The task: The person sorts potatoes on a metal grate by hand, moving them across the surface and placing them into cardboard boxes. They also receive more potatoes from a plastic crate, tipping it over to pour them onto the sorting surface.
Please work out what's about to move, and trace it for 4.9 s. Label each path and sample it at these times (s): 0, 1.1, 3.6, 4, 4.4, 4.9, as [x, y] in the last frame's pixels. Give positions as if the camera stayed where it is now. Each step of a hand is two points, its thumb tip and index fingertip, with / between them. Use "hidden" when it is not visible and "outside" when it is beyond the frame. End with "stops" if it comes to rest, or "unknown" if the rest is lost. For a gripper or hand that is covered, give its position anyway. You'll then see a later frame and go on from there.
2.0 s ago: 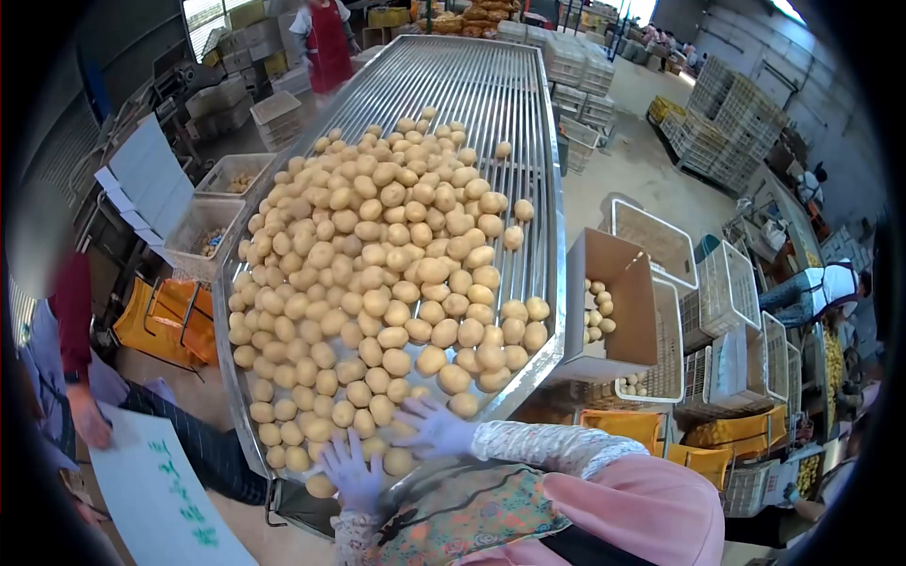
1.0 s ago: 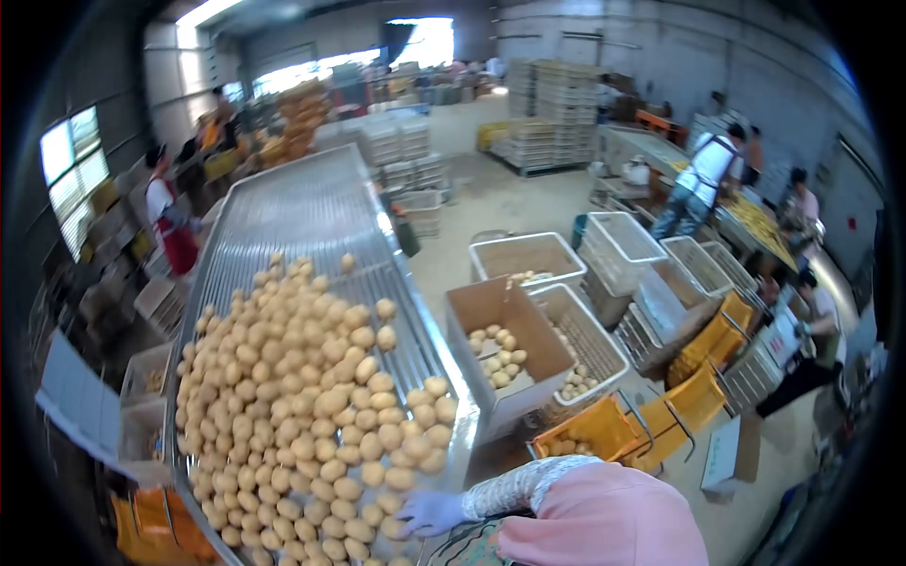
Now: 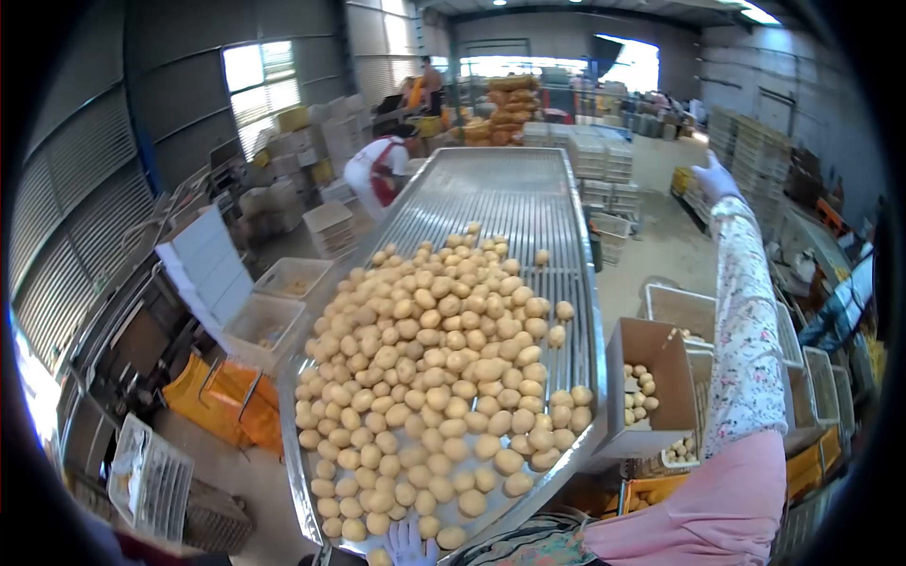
right hand: [694, 167]/[709, 149] [675, 175]/[692, 156] unknown

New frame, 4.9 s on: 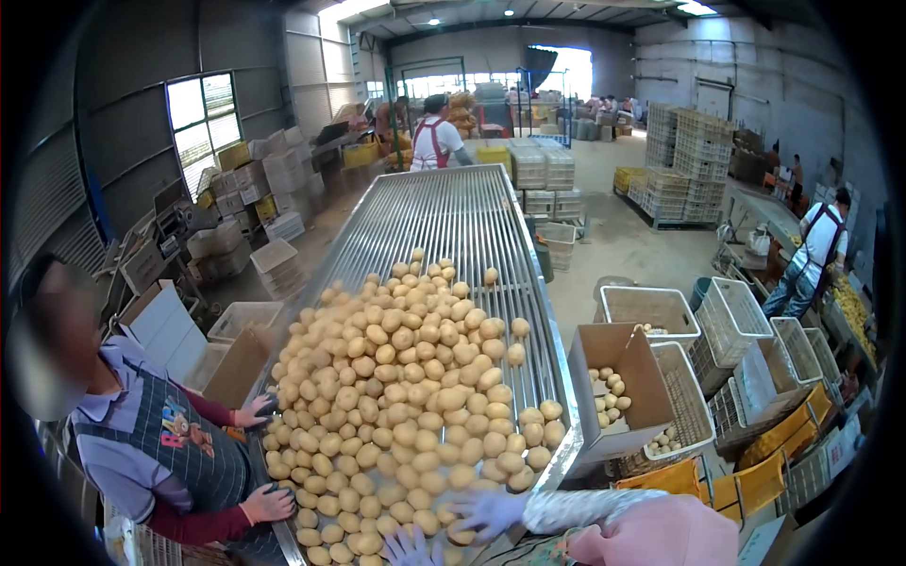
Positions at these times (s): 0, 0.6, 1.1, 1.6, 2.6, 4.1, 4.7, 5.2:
left hand: [434, 546]/[411, 529] outside/[391, 548] [415, 559]/[376, 544] outside/[386, 562] [425, 561]/[394, 543] outside/[423, 551] stops
right hand: [481, 533]/[454, 523] [454, 550]/[425, 546] [463, 555]/[448, 544] [480, 527]/[465, 508] [487, 532]/[469, 529] [487, 529]/[478, 513] stops

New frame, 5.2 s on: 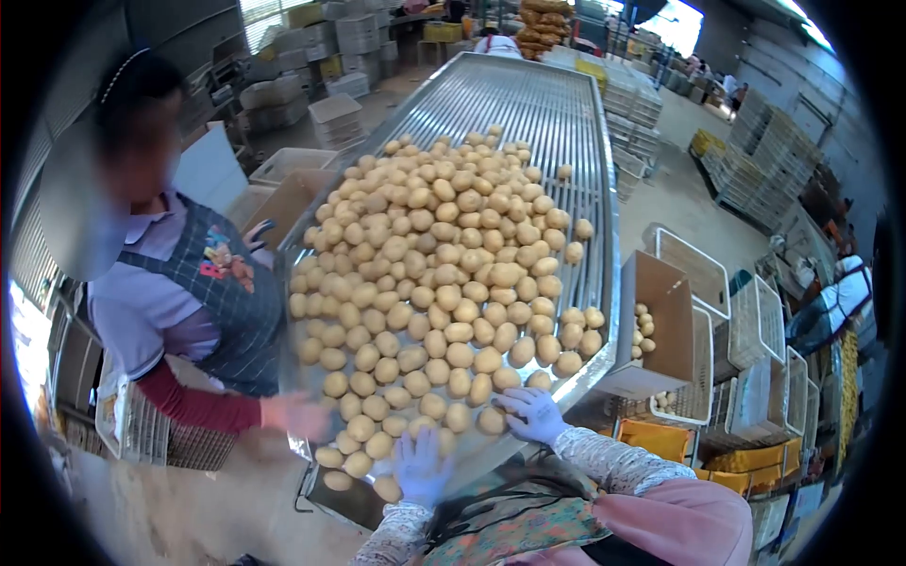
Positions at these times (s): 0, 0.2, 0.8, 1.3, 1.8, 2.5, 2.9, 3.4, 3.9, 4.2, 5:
tan potato: [388, 488] [388, 488] [388, 488] [388, 488] [388, 488] [388, 488] [388, 488] [388, 488] [388, 488] [371, 470] [377, 477]
left hand: [451, 458]/[433, 432] [450, 457]/[434, 430] [445, 454]/[431, 428] [439, 454]/[427, 428] [442, 454]/[427, 429] [448, 456]/[432, 429] [448, 454]/[431, 425] [446, 454]/[431, 426] [455, 456]/[432, 430] [420, 422]/[388, 402] [464, 408]/[444, 384]
right hand: [509, 419]/[501, 402] [524, 468]/[514, 460] [553, 479]/[550, 479] [559, 474]/[558, 479] [560, 470]/[558, 468] [528, 410]/[524, 405] [477, 424]/[463, 398] [489, 434]/[477, 416] [484, 440]/[466, 421] [461, 456]/[444, 444] [505, 380]/[500, 357]

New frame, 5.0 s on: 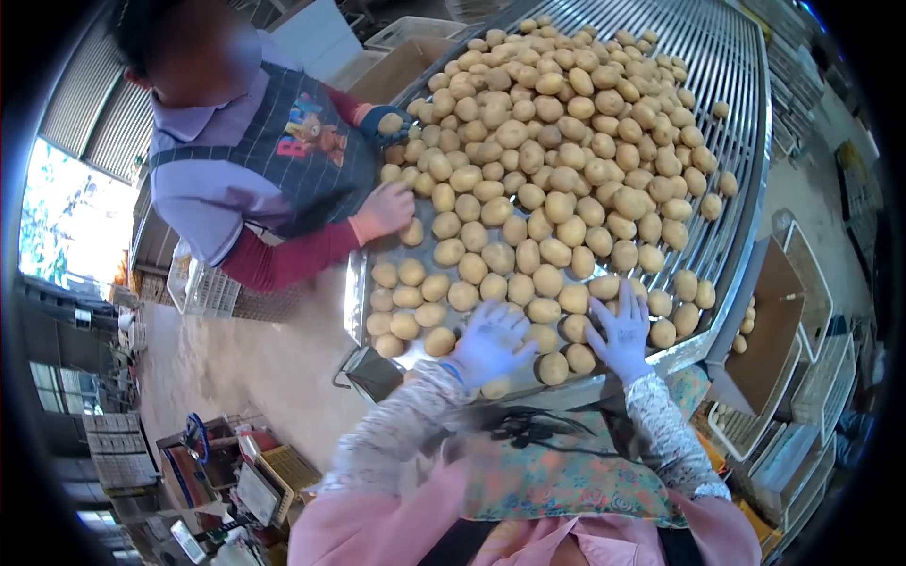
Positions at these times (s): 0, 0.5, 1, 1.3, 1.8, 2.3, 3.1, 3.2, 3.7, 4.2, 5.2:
left hand: [532, 345]/[521, 309] [658, 412]/[678, 310] [542, 342]/[534, 286] [505, 375]/[497, 340] [511, 367]/[503, 331] [512, 369]/[504, 334] [512, 369]/[504, 332] [513, 368]/[505, 332] [513, 370]/[507, 334] [463, 358]/[457, 324] [537, 261]/[526, 244]
right hand: [590, 326]/[594, 298] [594, 351]/[597, 325] [598, 340]/[600, 318] [593, 339]/[595, 315] [594, 339]/[596, 313] [595, 340]/[599, 318] [595, 338]/[598, 315] [595, 337]/[598, 314] [595, 339]/[597, 314] [537, 375]/[526, 353] [572, 357]/[580, 331]

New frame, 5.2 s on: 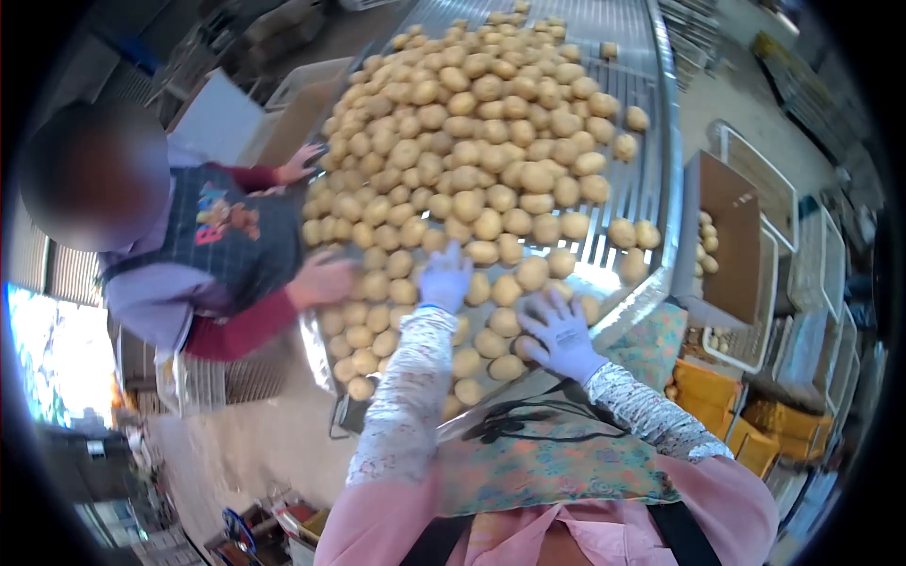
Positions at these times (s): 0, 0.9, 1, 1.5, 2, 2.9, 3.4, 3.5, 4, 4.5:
brownish potato: [535, 307] [710, 392] [708, 401] hidden hidden hidden hidden hidden hidden hidden
oval yellow potato: hidden [583, 310] [583, 310] [583, 310] [570, 286] hidden hidden hidden hidden hidden
left hand: [465, 265]/[450, 251] [436, 392]/[424, 361] [431, 368]/[403, 342] [436, 398]/[423, 372] [424, 357]/[400, 331] [439, 393]/[416, 368] [455, 308]/[416, 285] [477, 305]/[439, 281] [432, 398]/[410, 371] [446, 388]/[428, 357]
right hand: [528, 343]/[527, 316] [711, 375]/[705, 372] [704, 386]/[702, 385] [629, 322]/[627, 303] [565, 293]/[567, 270] [503, 374]/[485, 340] [556, 243]/[558, 213] [538, 251]/[540, 217] [511, 373]/[494, 347] [539, 327]/[524, 311]

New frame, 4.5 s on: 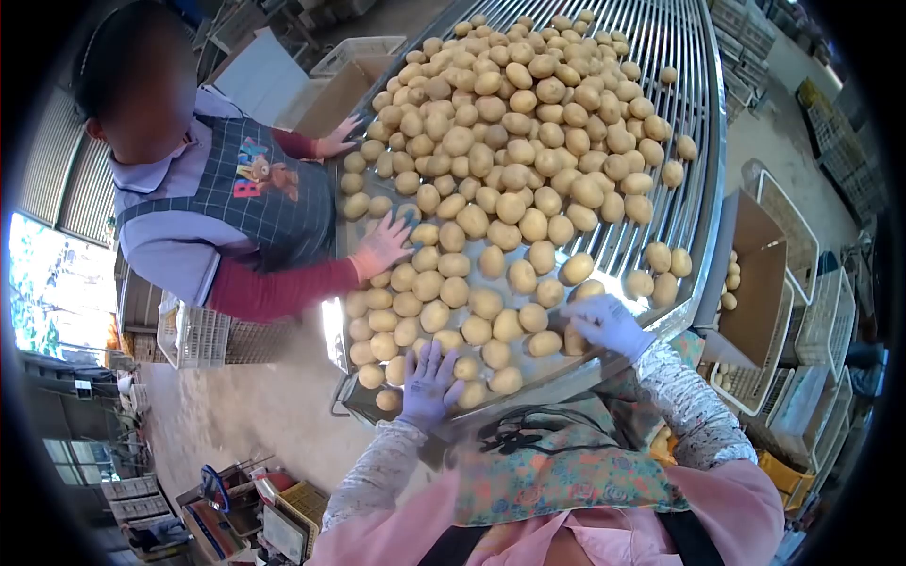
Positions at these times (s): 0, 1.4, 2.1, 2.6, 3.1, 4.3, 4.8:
round yellow potato: hidden [592, 229] [738, 269] hidden hidden hidden hidden
left hand: [464, 381]/[451, 347] [520, 388]/[515, 352] [505, 271]/[482, 247] [513, 283]/[512, 245] [576, 316]/[568, 273] [437, 362]/[409, 336] [496, 375]/[490, 347]
right hand: [570, 334]/[557, 316] [569, 269]/[577, 236] [722, 273]/[745, 254] [532, 360]/[526, 342] [588, 315]/[576, 301] [511, 385]/[493, 356] [535, 307]/[531, 294]

